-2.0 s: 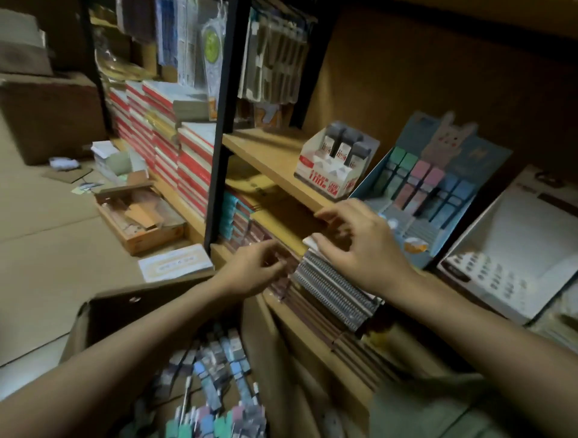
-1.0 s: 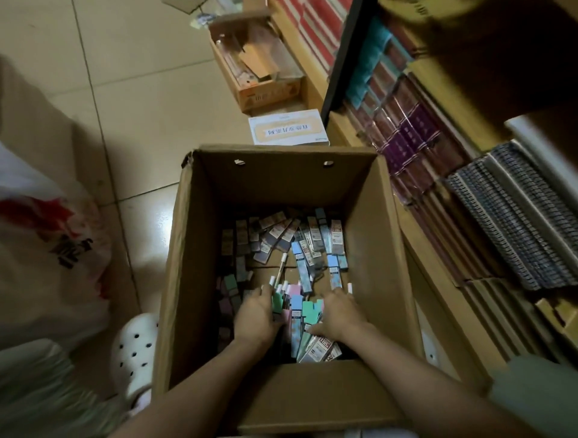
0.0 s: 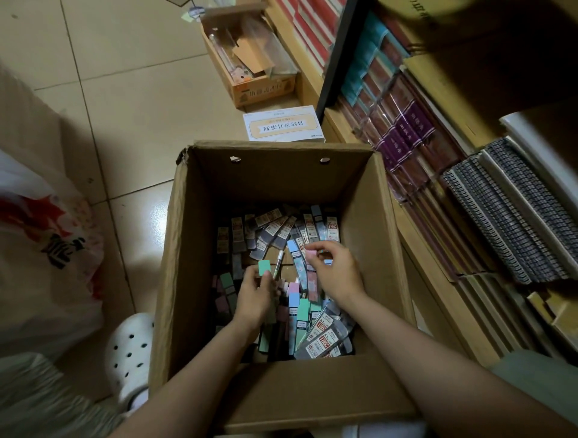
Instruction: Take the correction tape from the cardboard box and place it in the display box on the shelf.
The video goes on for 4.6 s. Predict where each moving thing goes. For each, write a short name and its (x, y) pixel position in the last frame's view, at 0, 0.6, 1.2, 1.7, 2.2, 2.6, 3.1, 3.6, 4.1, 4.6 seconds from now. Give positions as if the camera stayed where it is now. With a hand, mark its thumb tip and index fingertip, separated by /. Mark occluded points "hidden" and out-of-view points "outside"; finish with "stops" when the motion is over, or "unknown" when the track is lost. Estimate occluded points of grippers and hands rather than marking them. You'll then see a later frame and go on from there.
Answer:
green-capped slim case: (266, 287) (274, 287) (271, 285) (282, 243) (503, 16) outside outside outside outside outside
pink-capped slim case: (312, 275) (287, 281) (282, 282) (301, 244) (533, 43) outside outside outside outside hidden
grey case with red and white label: (319, 329) (319, 329) (312, 324) (326, 266) hidden hidden hidden outside outside outside
left hand: (266, 269)/(272, 270) (295, 285)/(290, 278) (290, 283)/(285, 278) (295, 246)/(294, 243) (538, 22)/(518, 63) outside outside outside outside outside
right hand: (310, 252)/(306, 246) (310, 291)/(312, 285) (314, 317)/(314, 288) (322, 244)/(332, 218) outside unknown

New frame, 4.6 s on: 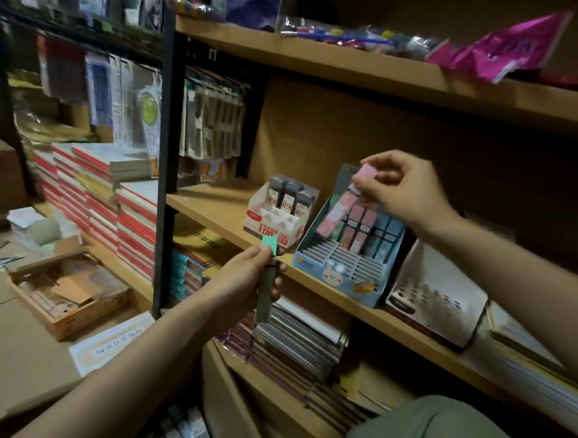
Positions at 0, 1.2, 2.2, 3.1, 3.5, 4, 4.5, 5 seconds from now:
green-capped slim case: (266, 280) (282, 281) (340, 200) (325, 217) stops
pink-capped slim case: (345, 202) (350, 230) stops
left hand: (271, 245)/(288, 250) (289, 269)/(292, 263) (314, 279)/(308, 253) (318, 288)/(321, 252) (314, 297)/(319, 253) (190, 391)/(193, 396) outside outside
right hand: (354, 181)/(360, 165) (352, 218)/(357, 207) (344, 180)/(349, 165) (327, 204)/(336, 197) (329, 200)/(340, 184) (223, 372)/(217, 371) outside outside

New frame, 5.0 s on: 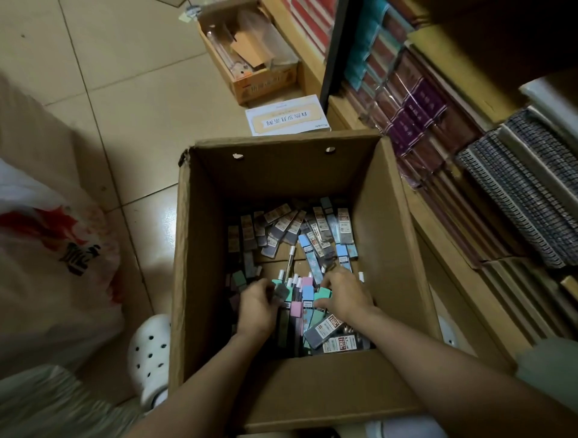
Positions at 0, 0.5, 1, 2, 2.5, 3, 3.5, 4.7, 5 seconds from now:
grey case with red and white label: (277, 300) (277, 283) (271, 268) (280, 226) (448, 98) outside outside outside outside
green-capped slim case: (320, 305) (323, 278) (285, 270) (301, 236) (511, 121) hidden outside outside outside
blue-capped slim case: (311, 258) (311, 258) (311, 258) (328, 223) outside hidden hidden hidden hidden
left hand: (278, 296)/(278, 285) (281, 281)/(282, 272) (286, 268)/(280, 258) (303, 231)/(307, 226) (500, 105)/(535, 104) unknown
right hand: (314, 301)/(323, 285) (333, 259)/(331, 249) (307, 256)/(319, 254) (317, 247)/(341, 187) outside unknown

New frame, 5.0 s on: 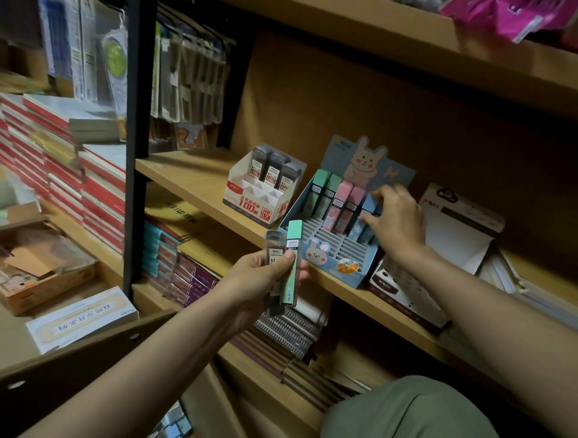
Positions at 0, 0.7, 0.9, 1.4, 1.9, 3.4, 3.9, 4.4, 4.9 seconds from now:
grey case with red and white label: (275, 263) (264, 253) (227, 246) (246, 235) (246, 233) (301, 160) (290, 177) stops
green-capped slim case: (292, 262) (294, 244) (328, 177) (326, 193) (326, 196) (329, 193) (329, 193) hidden hidden
left hand: (294, 253)/(304, 255) (280, 241)/(291, 242) (241, 225)/(246, 236) (253, 228)/(262, 225) (254, 227)/(262, 224) (289, 205)/(262, 177) (283, 207)/(259, 180) (283, 209)/(246, 169) (279, 211)/(244, 167)
right hand: (360, 215)/(373, 196) (305, 210)/(298, 201) (344, 149)/(342, 140) (331, 169)/(330, 161) (335, 173)/(335, 167) (304, 140)/(308, 141) (288, 165)/(289, 161) (291, 160)/(291, 149) (260, 167)/(264, 144)

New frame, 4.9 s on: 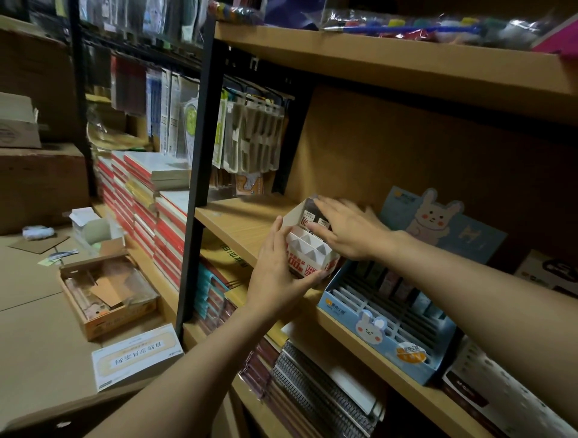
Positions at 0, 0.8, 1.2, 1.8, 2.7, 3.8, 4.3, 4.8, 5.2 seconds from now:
grey case with red and white label: hidden outside outside outside outside (261, 353) (314, 337) (311, 337) (305, 338)
blue-capped slim case: hidden outside outside outside outside (353, 308) (458, 281) (451, 294) (449, 296)
left hand: (326, 271)/(291, 220) outside outside outside outside (271, 353)/(275, 289) (320, 339)/(317, 284) (318, 337)/(314, 282) (313, 338)/(306, 281)
right hand: (307, 221)/(313, 195) outside outside outside outside (344, 300)/(372, 263) (455, 270)/(476, 240) (455, 282)/(466, 265) (452, 283)/(463, 267)

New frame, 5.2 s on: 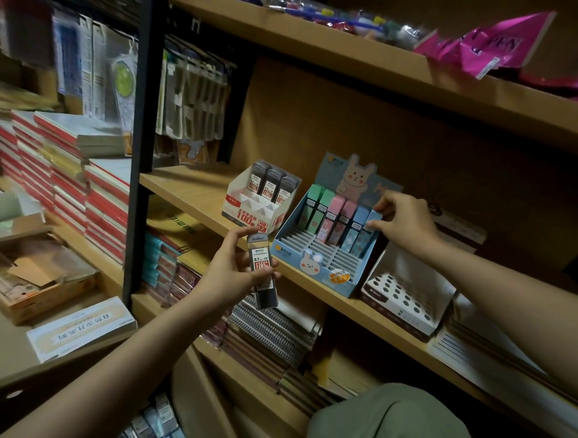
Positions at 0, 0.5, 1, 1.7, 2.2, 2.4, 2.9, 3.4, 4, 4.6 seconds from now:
grey case with red and white label: (262, 269) (262, 259) (245, 228) (260, 171) (253, 183) (252, 183) (255, 179) hidden hidden hidden
left hand: (268, 270)/(260, 228) (265, 259)/(265, 240) (245, 227)/(253, 219) (258, 220)/(253, 188) (252, 219)/(251, 190) (253, 221)/(252, 189) (129, 383)/(129, 366) outside outside outside
right hand: (368, 225)/(374, 212) (371, 220)/(376, 215) (248, 204)/(249, 192) (271, 153)/(273, 149) (259, 168)/(259, 163) (259, 170)/(258, 162) (173, 319)/(162, 309) outside outside outside

